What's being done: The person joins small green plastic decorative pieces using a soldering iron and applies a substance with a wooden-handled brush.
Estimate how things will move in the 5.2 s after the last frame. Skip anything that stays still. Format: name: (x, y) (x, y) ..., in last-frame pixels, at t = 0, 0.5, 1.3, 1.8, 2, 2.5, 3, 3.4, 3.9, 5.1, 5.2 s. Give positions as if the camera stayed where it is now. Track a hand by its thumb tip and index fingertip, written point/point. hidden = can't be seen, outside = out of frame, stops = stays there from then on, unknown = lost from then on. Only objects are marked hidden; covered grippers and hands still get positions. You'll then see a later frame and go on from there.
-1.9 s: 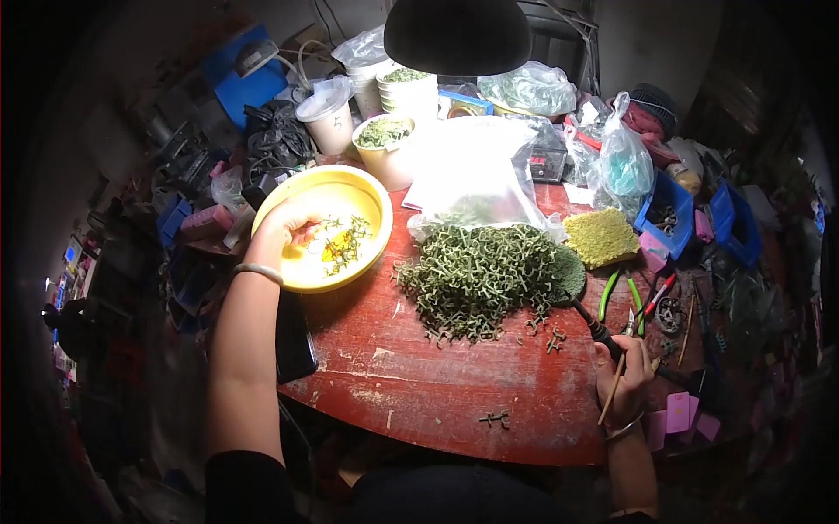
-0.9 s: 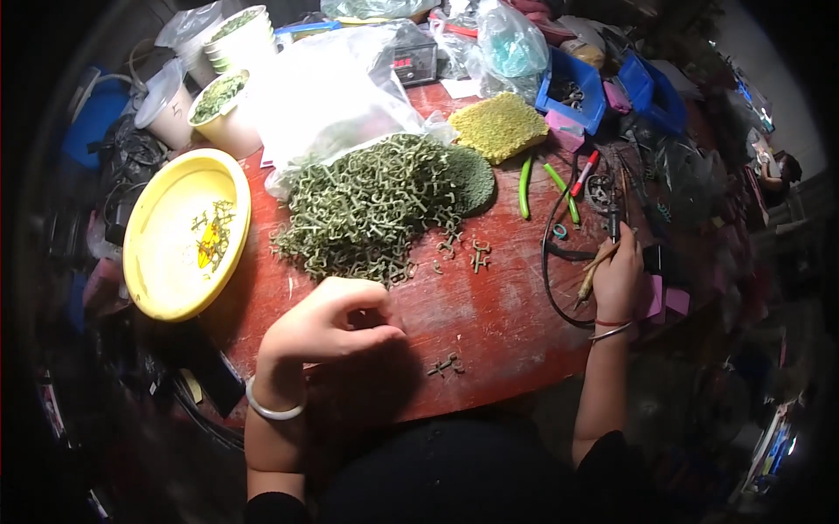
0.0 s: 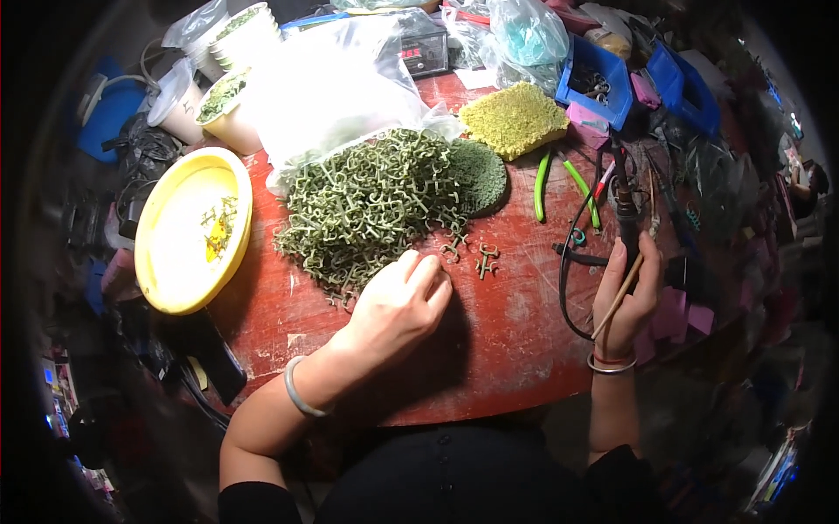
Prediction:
black soldering iron: (628, 220) (627, 228) (630, 219) (633, 223) (630, 224) (628, 229) (628, 225) (627, 225) (510, 289) (478, 316) (479, 316)
wooden-handled brush tool: (623, 290) (622, 300) (628, 295) (629, 299) (627, 300) (625, 301) (626, 301) (626, 302) (561, 321) (529, 330) (529, 330)
small green plastic piece: (444, 374) (444, 374) (444, 374) (444, 374) (444, 374) (444, 374) (444, 374) (444, 374) (425, 356) (420, 340) (421, 340)
left hand: (432, 294)/(438, 279) (418, 328)/(421, 315) (405, 343)/(393, 326) (398, 338)/(396, 322) (396, 348)/(397, 334) (408, 334)/(411, 326) (403, 343)/(402, 327) (421, 389)/(421, 372) (402, 368)/(406, 362) (385, 351)/(401, 335) (385, 351)/(401, 336)
right hand: (620, 245)/(638, 228) (619, 253)/(636, 234) (620, 248)/(636, 234) (621, 252)/(638, 236) (620, 253)/(637, 237) (617, 253)/(634, 235) (619, 255)/(634, 236) (618, 256)/(633, 236) (532, 304)/(534, 275) (507, 329)/(498, 296) (507, 330)/(498, 297)

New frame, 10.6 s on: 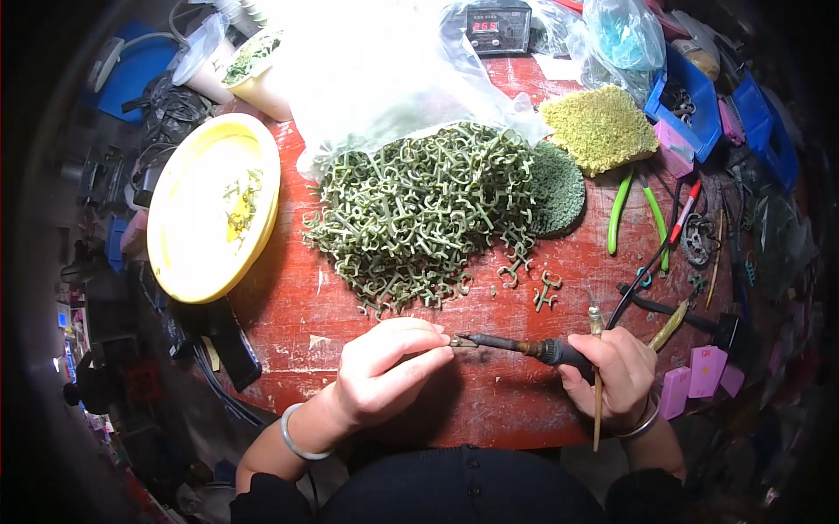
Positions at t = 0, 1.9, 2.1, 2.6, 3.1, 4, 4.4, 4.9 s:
black soldering iron: (548, 351) (557, 346) (558, 345) (625, 301) (702, 278) (701, 299) stops
wooden-handled brush tool: (598, 376) (604, 373) (605, 373) (643, 347) (674, 312) (566, 305) (553, 320) (544, 352)
small green plastic piece: (461, 342) (464, 342) (461, 339) (475, 360) (465, 376) (447, 394) stops
small green plastic piece: (547, 291) (547, 291) (547, 291) (547, 291) (547, 291) (547, 291) (524, 296) (489, 321)
left hand: (432, 352)/(446, 350) (431, 353)/(446, 350) (429, 350)/(442, 348) (438, 360)/(447, 357) (433, 367)/(440, 358) (465, 317)/(464, 308) (463, 328)/(467, 316) (477, 334)/(487, 307)
right hand: (559, 366)/(578, 337) (567, 360)/(585, 332) (568, 358)/(587, 331) (619, 316)/(643, 294) (694, 292)/(711, 276) (543, 280)/(555, 271) (522, 308)/(542, 288) (510, 330)/(521, 312)

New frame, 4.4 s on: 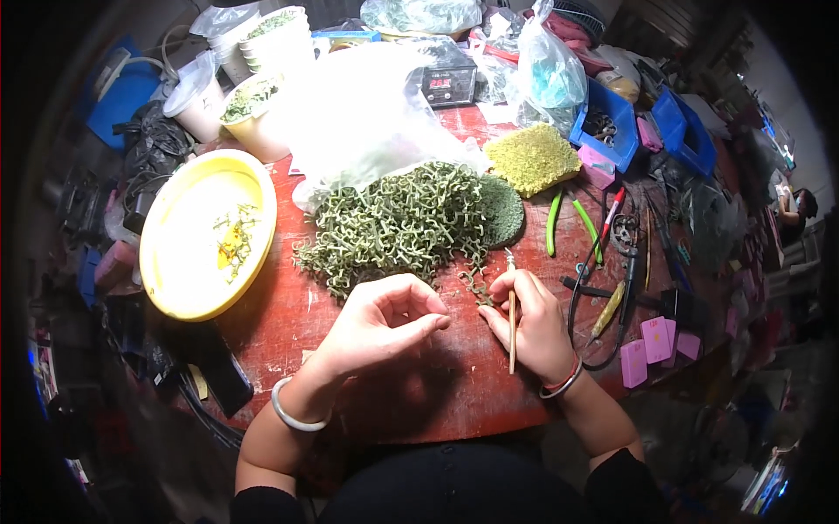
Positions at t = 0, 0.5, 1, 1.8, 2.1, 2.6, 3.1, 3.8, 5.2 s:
wooden-handled brush tool: (513, 314) (510, 332) (519, 326) (547, 346) (540, 351) (534, 358) (538, 356) (533, 357) (531, 365)
small green plastic piece: (485, 299) (461, 313) (461, 308) (442, 307) (444, 307) stops
left hand: (440, 322)/(442, 312) (453, 323)/(458, 302) (447, 314)/(455, 293) (442, 317)/(451, 302) stops
right hand: (485, 309)/(499, 289) (478, 319)/(486, 301) (479, 315)/(488, 300) (492, 333)/(489, 314) (490, 335)/(486, 317) (483, 340)/(483, 321) (485, 340)/(488, 320) (484, 342)/(488, 321) (484, 347)/(487, 328)

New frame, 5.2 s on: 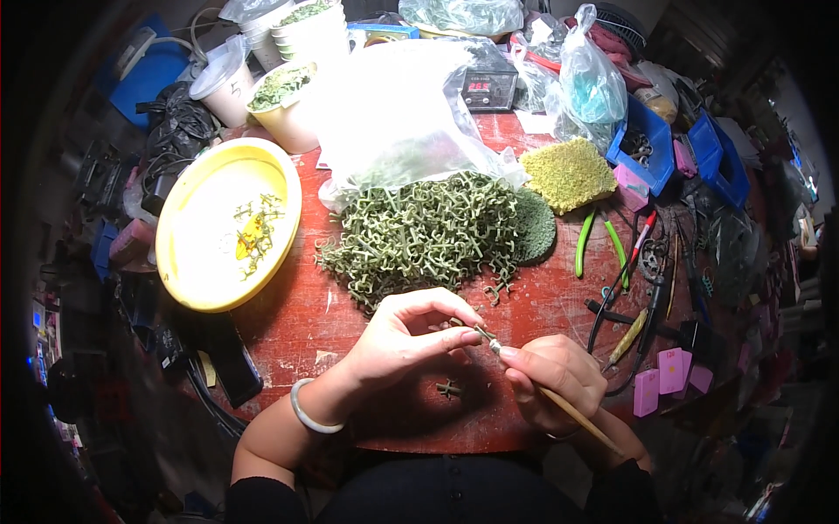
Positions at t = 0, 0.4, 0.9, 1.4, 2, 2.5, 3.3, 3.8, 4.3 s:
wooden-handled brush tool: (548, 393) (548, 395) (550, 396) (546, 358) (533, 365) (526, 368) (563, 381) (572, 362) (577, 339)
left hand: (466, 333)/(476, 321) (467, 335)/(477, 322) (468, 338)/(478, 323) (467, 341)/(478, 326) (471, 355)/(488, 306) (465, 339)/(477, 315) (465, 337)/(478, 317) (469, 345)/(477, 332) unknown
right hand: (503, 370)/(508, 352) (505, 369)/(508, 352) (506, 368)/(511, 353) (511, 332)/(516, 317) (504, 341)/(509, 328) (489, 355)/(500, 334) (517, 356)/(519, 340) (517, 353)/(512, 342) (533, 336)/(516, 337)

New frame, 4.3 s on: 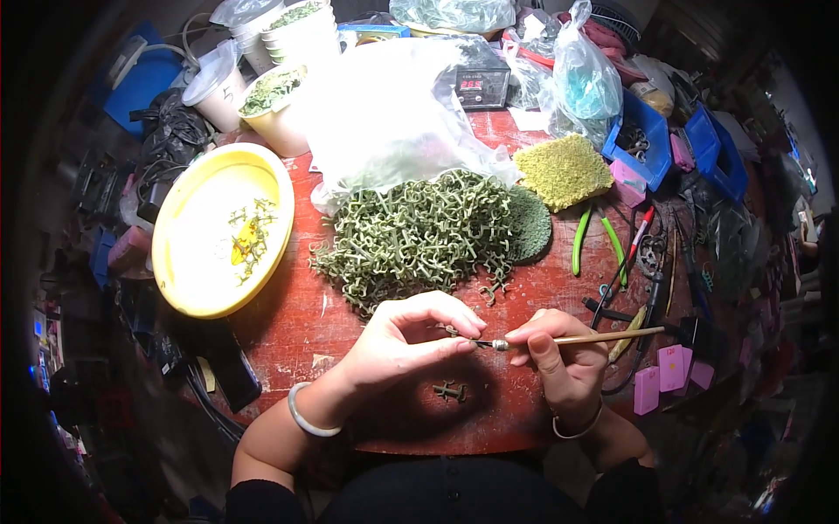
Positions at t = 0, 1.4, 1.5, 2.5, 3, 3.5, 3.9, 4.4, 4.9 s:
wooden-handled brush tool: (574, 339) (571, 361) (570, 361) (569, 359) (572, 350) (572, 350) (571, 348) (580, 357) (530, 370)
right hand: (529, 337)/(512, 338) (516, 353)/(508, 343) (515, 353)/(508, 341) (516, 350)/(507, 341) (521, 343)/(510, 338) (522, 341)/(511, 338) (522, 342)/(507, 342) (525, 346)/(516, 341) (493, 343)/(497, 325)

